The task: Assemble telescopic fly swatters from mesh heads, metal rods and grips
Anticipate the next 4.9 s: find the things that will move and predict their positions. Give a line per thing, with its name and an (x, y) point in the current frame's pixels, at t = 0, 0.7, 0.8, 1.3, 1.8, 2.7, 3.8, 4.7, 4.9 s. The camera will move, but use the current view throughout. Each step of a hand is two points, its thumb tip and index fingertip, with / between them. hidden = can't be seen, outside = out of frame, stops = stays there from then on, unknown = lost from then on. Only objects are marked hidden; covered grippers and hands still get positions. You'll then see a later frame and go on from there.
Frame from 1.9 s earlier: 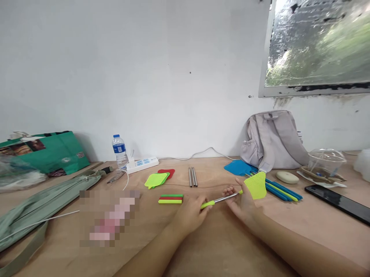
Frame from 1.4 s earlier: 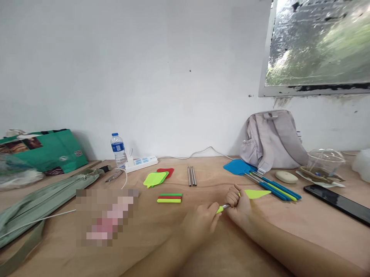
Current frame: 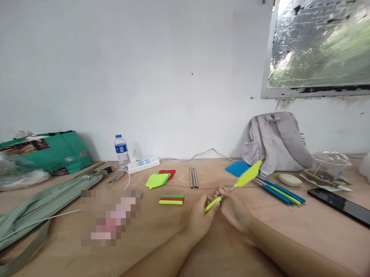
lime green telescopic fly swatter: (234, 187) (201, 189) (200, 190) (188, 188) (186, 181) (180, 180) (243, 201) (228, 201) (220, 198)
left hand: (217, 202)/(214, 207) (204, 190)/(208, 188) (202, 189)/(205, 189) (181, 178)/(182, 183) (163, 176)/(165, 177) (134, 176)/(139, 174) (175, 177)/(177, 178) (189, 183)/(197, 198) (176, 177)/(183, 190)
right hand: (220, 189)/(223, 193) (214, 204)/(214, 208) (213, 205)/(210, 207) (211, 205)/(211, 204) (225, 188)/(224, 187) (244, 187)/(242, 186) (215, 192)/(212, 193) (209, 207)/(201, 195) (213, 201)/(206, 191)

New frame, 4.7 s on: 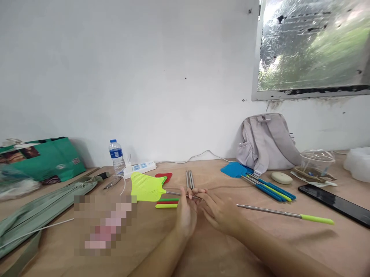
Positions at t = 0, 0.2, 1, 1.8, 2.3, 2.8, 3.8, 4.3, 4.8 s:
lime green telescopic fly swatter: (223, 202) (216, 200) (179, 192) (178, 188) (173, 188) (177, 185) (191, 186) (188, 189) (183, 190)
left hand: (185, 186)/(192, 200) (172, 180)/(179, 193) (146, 180)/(149, 189) (138, 183)/(133, 191) (121, 182)/(123, 191) (100, 189)/(111, 183) (134, 185)/(141, 176) (146, 184)/(151, 176) (164, 180)/(171, 173)
right hand: (205, 210)/(197, 197) (209, 203)/(202, 194) (220, 202)/(225, 203) (236, 188)/(237, 191) (239, 186)/(238, 187) (247, 180)/(248, 182) (247, 184)/(251, 188) (231, 188)/(237, 194) (216, 205)/(221, 211)

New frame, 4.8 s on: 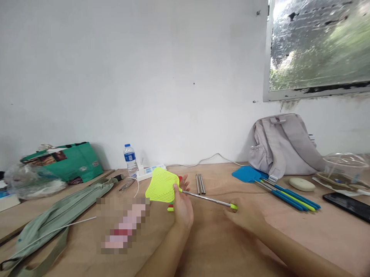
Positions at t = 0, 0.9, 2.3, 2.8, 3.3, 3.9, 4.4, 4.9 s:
lime green telescopic fly swatter: (195, 195) (217, 189) (253, 173) (265, 183) (270, 187) stops
lime green mesh swatter head: (167, 186) (167, 186) (167, 186) (167, 186) (164, 186) (164, 187) (167, 186) (163, 180)
telescopic metal rod: (203, 184) (203, 184) (203, 184) (203, 184) (203, 184) (208, 186) (215, 182) (224, 181)
left hand: (176, 184)/(182, 177) (186, 183)/(184, 174) (172, 189)/(175, 190) (177, 192)/(179, 195) (169, 194)/(175, 192) (164, 196)/(165, 186) (160, 195)/(165, 186) (157, 188)/(156, 178)
right hand: (229, 212)/(235, 218) (231, 206)/(237, 211) (266, 184)/(266, 183) (271, 188)/(266, 184) (205, 192)/(202, 192) (209, 193)/(212, 193) (216, 186)/(217, 190) (234, 191)/(236, 201)

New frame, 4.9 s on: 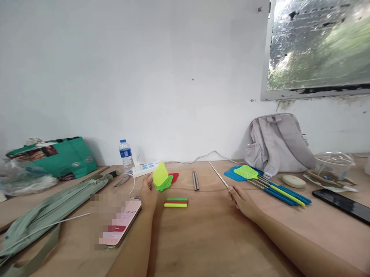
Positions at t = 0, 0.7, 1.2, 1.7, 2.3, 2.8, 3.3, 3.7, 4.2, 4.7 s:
lime green mesh swatter head: (160, 175) (183, 184) (180, 177) (177, 171) (173, 176) (175, 179) (179, 177) (174, 175) (175, 174) (175, 172)
telescopic metal rod: (220, 177) (234, 169) (234, 176) (230, 182) (210, 196) (211, 195) (217, 197) (212, 198) (217, 197) (212, 195)
left hand: (154, 184)/(152, 174) (174, 178)/(172, 180) unknown
right hand: (229, 187)/(231, 196) (240, 180)/(237, 180) (239, 180)/(235, 183) (233, 186)/(233, 188) (220, 200)/(222, 206) (221, 200)/(223, 206) (225, 202)/(224, 208) (220, 200)/(220, 214) (223, 202)/(221, 209) (218, 201)/(214, 207)

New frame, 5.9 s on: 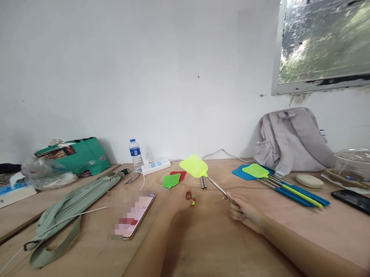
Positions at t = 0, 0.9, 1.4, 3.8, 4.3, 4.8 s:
lime green mesh swatter head: (194, 166) (282, 181) (287, 193) (268, 199) (260, 189) (264, 199)
telescopic metal rod: (221, 191) (238, 195) (236, 201) (242, 212) (230, 199) (227, 204)
lime green handle grip: (191, 203) (191, 206) (201, 211) (226, 219) (208, 198) (202, 187)
left hand: (191, 201)/(192, 201) (188, 207)/(189, 207) (204, 211)/(200, 213) (235, 220)/(233, 222) (217, 211)/(222, 202) (214, 207)/(217, 204)
right hand: (228, 193)/(224, 201) (228, 199)/(232, 196) (236, 195)/(236, 205) (247, 192)/(256, 205) (236, 186)/(239, 194) unknown

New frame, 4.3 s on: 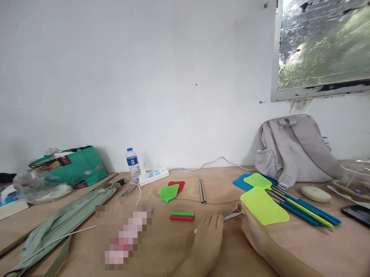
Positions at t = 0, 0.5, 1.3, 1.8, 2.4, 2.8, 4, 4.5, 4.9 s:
lime green mesh swatter head: (264, 206) (269, 216) (309, 190) (302, 171) (317, 182) (369, 196) outside outside outside
telescopic metal rod: (232, 216) (229, 220) (230, 202) (230, 188) (227, 198) (234, 204) (238, 200) (227, 193) (234, 199)
lime green handle grip: (207, 225) (200, 225) (175, 209) (173, 200) (162, 204) (154, 206) (150, 204) (136, 194) (144, 205)
left hand: (218, 230)/(224, 219) (215, 225)/(219, 220) (183, 212)/(189, 208) (180, 204)/(187, 198) (179, 203)/(185, 202) (170, 205)/(175, 205) (169, 204)/(169, 200) (157, 195)/(151, 190) (141, 191)/(135, 187)

